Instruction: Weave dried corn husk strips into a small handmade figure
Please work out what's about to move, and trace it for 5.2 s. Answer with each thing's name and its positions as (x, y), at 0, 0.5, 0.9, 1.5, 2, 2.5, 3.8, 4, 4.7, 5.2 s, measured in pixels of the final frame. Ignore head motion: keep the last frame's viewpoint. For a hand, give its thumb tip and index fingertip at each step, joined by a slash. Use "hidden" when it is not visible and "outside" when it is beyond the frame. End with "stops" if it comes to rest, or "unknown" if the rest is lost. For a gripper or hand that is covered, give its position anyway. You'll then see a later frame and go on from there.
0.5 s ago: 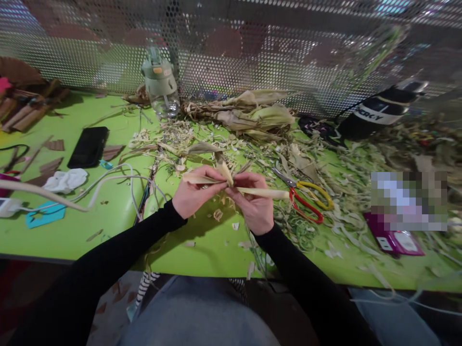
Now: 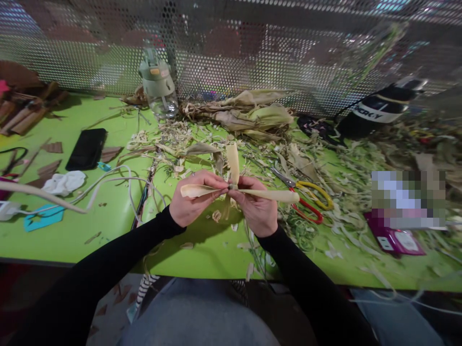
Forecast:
woven corn husk strip figure: (232, 187) (233, 183) (231, 183) (223, 185) (226, 184) (226, 183) (220, 186) (219, 185) (223, 190) (225, 184)
left hand: (229, 192)/(226, 189) (224, 188)/(226, 181) (220, 183)/(220, 177) (218, 190)/(218, 187) (220, 188)/(218, 184) (223, 190)/(221, 183) (224, 189)/(222, 182) (223, 185)/(219, 190) (227, 197)/(225, 198) (217, 191)/(229, 188)
right hand: (229, 190)/(229, 181) (230, 188)/(230, 178) (229, 188)/(229, 179) (221, 190)/(220, 179) (227, 189)/(225, 177) (231, 183)/(226, 181) (225, 188)/(224, 195) (221, 192)/(219, 201) (232, 183)/(223, 184) (236, 180)/(232, 191)

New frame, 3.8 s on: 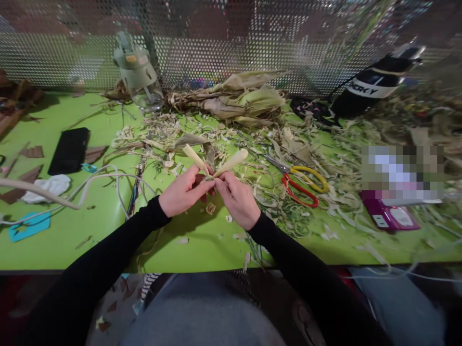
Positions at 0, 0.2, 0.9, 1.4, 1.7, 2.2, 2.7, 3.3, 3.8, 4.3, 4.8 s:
left hand: (214, 180)/(213, 174) (213, 177)/(211, 182) (218, 189)/(217, 189) (208, 183)/(220, 179) (205, 179)/(215, 170) (214, 176)/(218, 185) (212, 169)/(213, 165) (215, 174)/(213, 170) (222, 181)/(214, 173) (212, 177)/(206, 169) (225, 191)/(223, 184)
right hand: (215, 179)/(216, 187) (212, 184)/(211, 194) (222, 174)/(214, 175) (226, 170)/(225, 182) (227, 175)/(226, 178) (225, 182)/(220, 169) (215, 187)/(206, 174) (214, 192)/(206, 190) (217, 180)/(217, 178) (218, 194)/(207, 188) (220, 181)/(221, 181)

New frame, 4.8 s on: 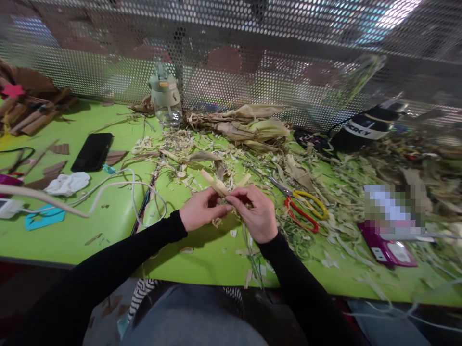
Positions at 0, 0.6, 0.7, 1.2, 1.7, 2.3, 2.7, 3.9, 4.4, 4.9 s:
woven corn husk strip figure: (223, 194) (217, 191) (218, 193) (227, 197) (224, 206) (225, 209) (222, 206) (223, 205) stops
left hand: (233, 206)/(231, 199) (226, 201)/(224, 201) (227, 205)/(225, 202) (227, 202)/(225, 213) (227, 210)/(221, 224) (224, 212)/(227, 213) (221, 215)/(225, 214) (228, 204)/(228, 210) (227, 214)/(228, 215) (228, 208)/(229, 213)
right hand: (229, 196)/(229, 196) (227, 201)/(219, 193) (227, 200)/(219, 194) (231, 193)/(234, 184) (224, 202)/(216, 195) (229, 208)/(231, 211) (227, 206)/(227, 210) (231, 204)/(230, 206) (232, 210)/(227, 212) (232, 204)/(230, 205)

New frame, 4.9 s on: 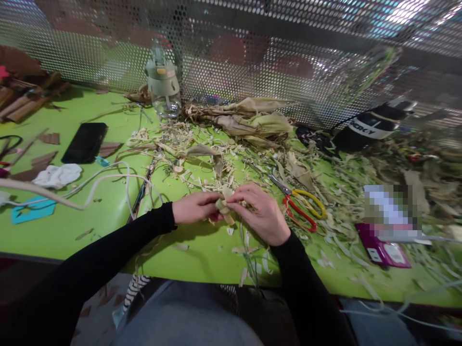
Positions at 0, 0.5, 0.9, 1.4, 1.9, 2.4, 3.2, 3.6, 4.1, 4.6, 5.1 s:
woven corn husk strip figure: (224, 205) (225, 203) (220, 201) (226, 199) (234, 211) (225, 192) (225, 207) (230, 218) (219, 187) stops
left hand: (226, 205)/(227, 210) (227, 205)/(229, 207) (223, 204)/(227, 205) (226, 199)/(231, 203) (237, 217)/(235, 211) (229, 200)/(226, 191) (230, 210)/(220, 220) (233, 219)/(225, 228) (218, 181)/(227, 177) (229, 194)/(228, 184) (226, 190)/(226, 185)
right hand: (230, 202)/(228, 203) (228, 202)/(227, 200) (227, 206)/(218, 201) (236, 190)/(236, 195) (247, 188)/(247, 193) (228, 197)/(230, 211) (224, 205)/(221, 198) (229, 205)/(227, 209) (222, 202)/(225, 203) (223, 202)/(230, 218) (235, 190)/(232, 206)

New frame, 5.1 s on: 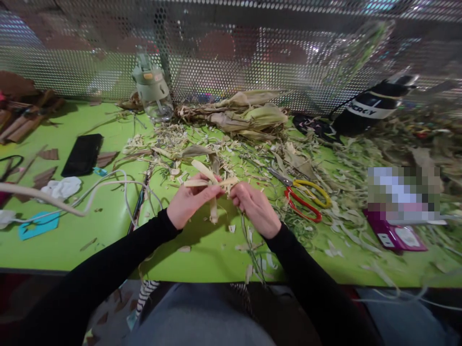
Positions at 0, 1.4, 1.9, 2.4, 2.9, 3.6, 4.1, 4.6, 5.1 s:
woven corn husk strip figure: (218, 186) (228, 206) (223, 188) (225, 192) (226, 194) (223, 188) (223, 190) (214, 185) (219, 194)
left hand: (221, 188)/(221, 182) (236, 210)/(235, 217) (229, 210)/(234, 182) (221, 197)/(225, 191) (219, 199)/(225, 196) (226, 198)/(225, 184) (227, 195)/(230, 185) (215, 182)/(221, 180) (230, 198)/(222, 203)
right hand: (231, 187)/(230, 203) (241, 184)/(234, 189) (217, 210)/(225, 206) (226, 200)/(230, 214) (219, 207)/(222, 221) (225, 197)/(227, 205) (225, 200)/(225, 216) (230, 189)/(228, 197) (231, 196)/(226, 194)

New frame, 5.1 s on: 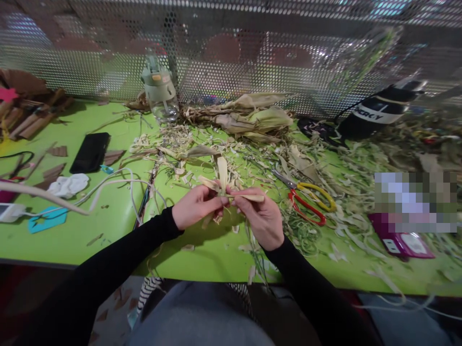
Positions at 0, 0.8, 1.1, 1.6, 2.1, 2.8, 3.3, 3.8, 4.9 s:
woven corn husk strip figure: (224, 194) (230, 200) (232, 201) (228, 190) (231, 193) (227, 192) stops
left hand: (236, 199)/(227, 204) (235, 208)/(233, 211) (236, 205)/(235, 210) (232, 195)/(230, 195) (232, 198)/(226, 201) (230, 197)/(230, 189) (227, 191)/(227, 187) (228, 201)/(228, 191) (229, 200)/(225, 189)
right hand: (236, 197)/(231, 195) (238, 193)/(231, 192) (242, 190)/(235, 191) (240, 195)/(234, 187) (238, 193)/(234, 189) (236, 206)/(233, 203) (229, 208)/(224, 209) (227, 203)/(226, 204) (228, 198)/(230, 193)

